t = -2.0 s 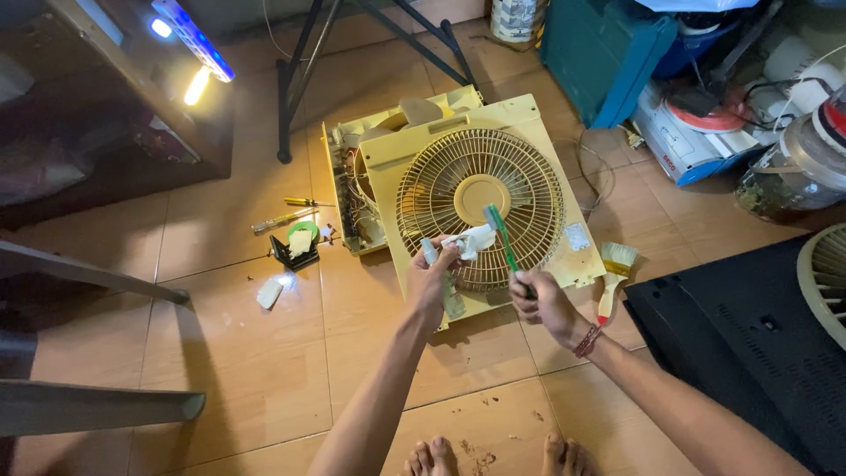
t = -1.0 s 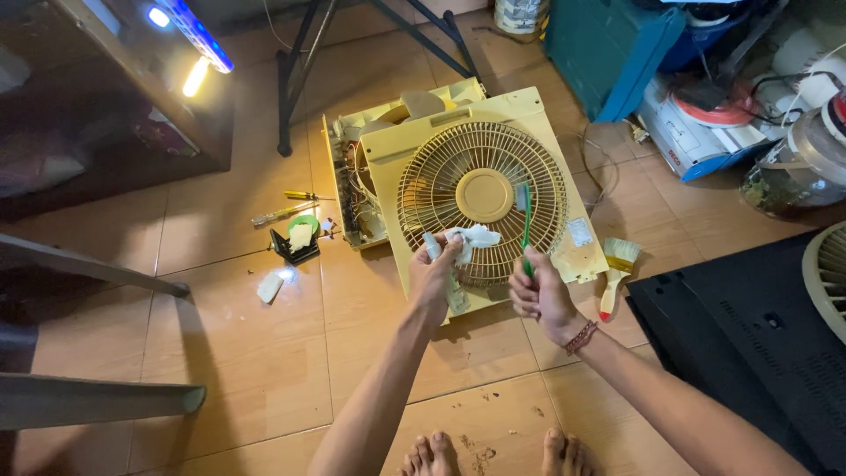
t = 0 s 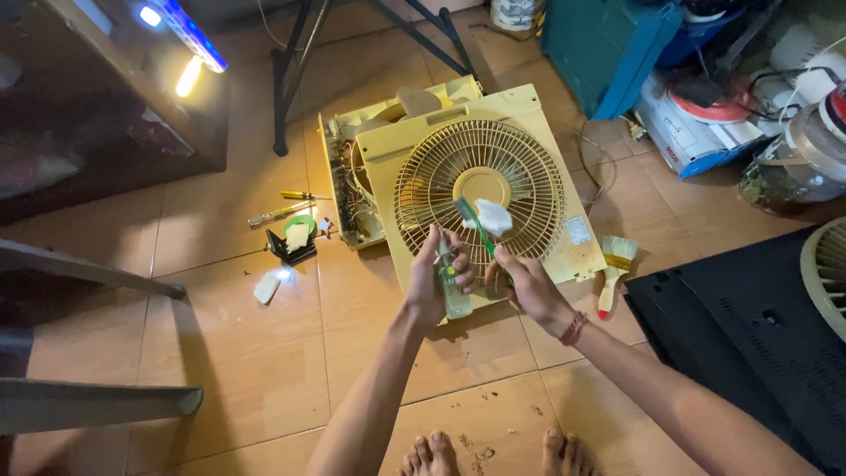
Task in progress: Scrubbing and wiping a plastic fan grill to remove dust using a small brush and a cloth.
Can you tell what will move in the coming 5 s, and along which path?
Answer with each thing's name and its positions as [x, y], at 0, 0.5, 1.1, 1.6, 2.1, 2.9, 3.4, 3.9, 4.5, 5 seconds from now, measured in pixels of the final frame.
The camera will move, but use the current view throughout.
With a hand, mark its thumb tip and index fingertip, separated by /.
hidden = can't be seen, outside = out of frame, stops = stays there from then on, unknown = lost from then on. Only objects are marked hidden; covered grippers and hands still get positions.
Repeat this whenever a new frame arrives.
green toothbrush: [485, 239] [477, 260] [474, 264] [475, 261] [482, 268] [493, 252] [460, 260] [497, 277] [564, 318] [570, 311]
small clear spray bottle: [451, 278] [452, 280] [449, 279] [455, 279] [473, 281] [475, 245] [438, 226] [510, 224] [589, 288] [598, 264]
crumpled white cloth: [490, 217] [490, 217] [490, 217] [490, 217] [490, 217] [490, 217] [482, 217] [517, 207] [584, 235] [591, 255]
left hand: [430, 222]/[459, 246] [437, 220]/[464, 262] [432, 225]/[457, 253] [435, 224]/[461, 261] [449, 227]/[472, 265] [482, 220]/[467, 211] [443, 212]/[446, 212] [501, 225]/[504, 230] [572, 318]/[567, 307] [576, 298]/[583, 280]
right hand: [500, 249]/[489, 284] [493, 267]/[493, 306] [487, 272]/[494, 309] [488, 269]/[493, 307] [497, 279]/[497, 312] [503, 265]/[496, 287] [491, 241]/[493, 215] [514, 220]/[519, 223] [579, 249]/[586, 246] [588, 263]/[594, 261]

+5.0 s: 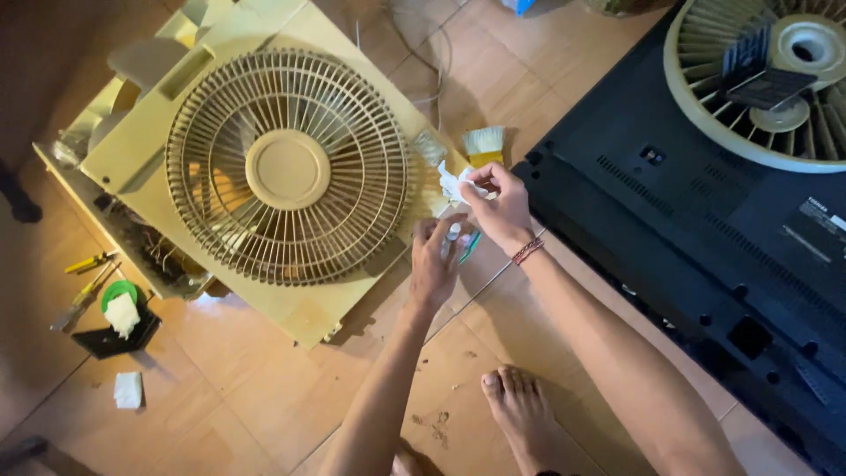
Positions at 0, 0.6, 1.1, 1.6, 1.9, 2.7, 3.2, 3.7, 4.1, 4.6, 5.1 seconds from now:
green toothbrush: [465, 254] [450, 286] stops
small clear spray bottle: [452, 238] [484, 296] stops
crumpled white cloth: [457, 185] [461, 186] [418, 95] [436, 180] [433, 122] [424, 131] [440, 221] [425, 144] [407, 236] [454, 159] [458, 165]
left hand: [464, 240]/[463, 215] [471, 253]/[447, 212] [387, 233]/[371, 178] stops
right hand: [461, 188]/[468, 181] [466, 188]/[468, 180] [421, 102]/[416, 74] [431, 182]/[433, 185] [436, 128]/[426, 120] [430, 123]/[431, 125] [454, 200]/[442, 205] [428, 158]/[429, 155] [421, 252]/[412, 253] [463, 171]/[462, 169] [471, 169]/[462, 166]

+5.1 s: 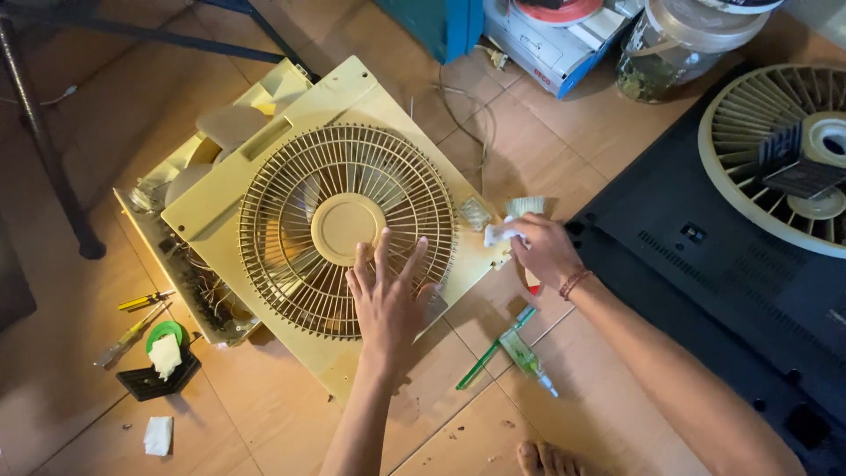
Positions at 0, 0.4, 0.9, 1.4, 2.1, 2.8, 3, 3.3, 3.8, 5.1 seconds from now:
crumpled white cloth: [498, 234] [485, 243] [519, 277] [466, 215] [445, 292] [425, 319] [433, 316] [417, 336] [379, 359] [430, 337]
left hand: [434, 289]/[426, 242] [433, 290]/[424, 241] [433, 289]/[425, 241] [437, 285]/[424, 240] [385, 295]/[381, 258] [353, 318]/[356, 278] [352, 314]/[343, 281] [362, 324]/[347, 288] [352, 335]/[347, 294] [353, 320]/[341, 281]
right hand: [511, 239]/[502, 236] [501, 245]/[500, 249] [525, 286]/[528, 281] [465, 239]/[462, 226] [463, 291]/[459, 288] [437, 313]/[436, 310] [446, 306]/[445, 302] [424, 337]/[425, 329] [392, 357]/[392, 350] [438, 333]/[439, 328]

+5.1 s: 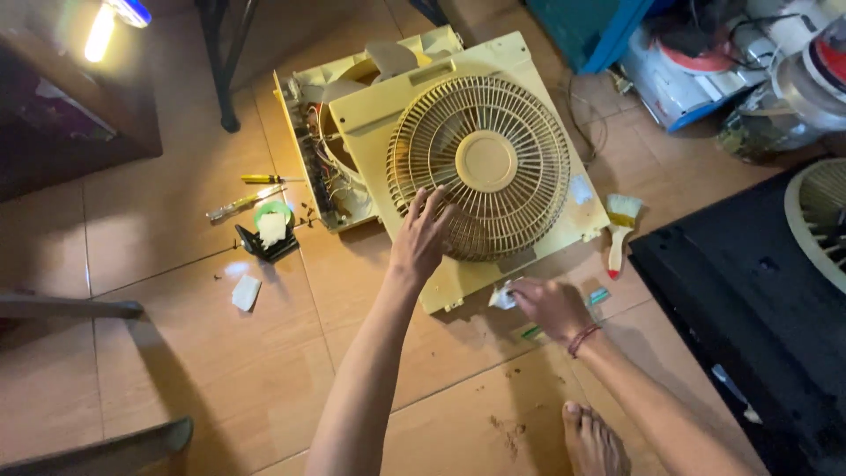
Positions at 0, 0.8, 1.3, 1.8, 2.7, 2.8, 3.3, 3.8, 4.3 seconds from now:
crumpled white cloth: [502, 296] [465, 281] [479, 282] [526, 277] [460, 293] [455, 300] [456, 307] [443, 309] hidden
right hand: [512, 296]/[514, 292] [486, 288]/[494, 292] [493, 291]/[491, 291] [538, 282]/[537, 279] [467, 307]/[462, 300] [464, 314]/[460, 310] [472, 314]/[463, 312] [446, 316]/[444, 301] [451, 290]/[454, 291]

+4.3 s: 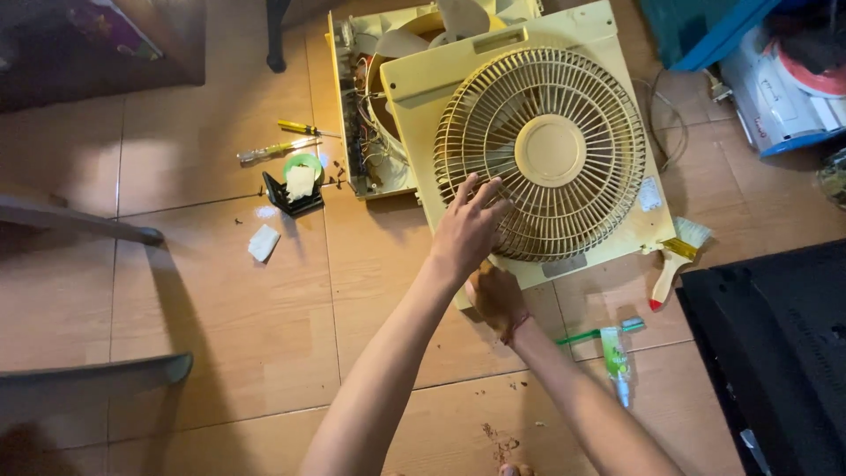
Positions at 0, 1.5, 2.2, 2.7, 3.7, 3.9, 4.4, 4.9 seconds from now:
crumpled white cloth: hidden [454, 263] [462, 247] [433, 212] [454, 271] [425, 198] [421, 107] [418, 153]
left hand: [491, 237]/[508, 208] [467, 306]/[446, 267] [473, 318]/[446, 265] [479, 315]/[445, 264] [478, 316]/[448, 268] [479, 317]/[446, 262] [483, 321]/[446, 267] [478, 318]/[449, 269]
right hand: [474, 283]/[477, 283] [466, 278]/[462, 273] [478, 265]/[469, 255] [444, 222]/[438, 212] [470, 275]/[464, 268] [437, 200]/[431, 193] [435, 99]/[434, 105] [423, 150]/[423, 154]

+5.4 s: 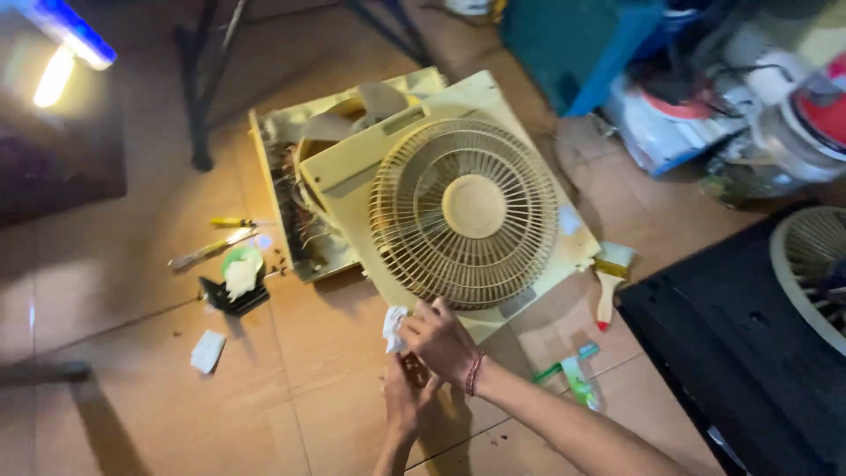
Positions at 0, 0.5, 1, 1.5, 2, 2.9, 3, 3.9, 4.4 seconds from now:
crumpled white cloth: [395, 328] [354, 227] [348, 227] [413, 333] [382, 295] [416, 330] [420, 333] [416, 326] [472, 327]
left hand: [442, 374]/[416, 362] [448, 378]/[406, 337] [450, 376]/[408, 337] [444, 377]/[413, 341] [445, 378]/[407, 333] [442, 372]/[400, 332] stops
right hand: [407, 329]/[403, 325] [371, 224]/[364, 223] [355, 229]/[355, 225] [432, 339]/[420, 329] [399, 299]/[386, 289] [433, 343]/[424, 335] [437, 341]/[429, 333] [431, 334]/[428, 330] [484, 332]/[483, 331]

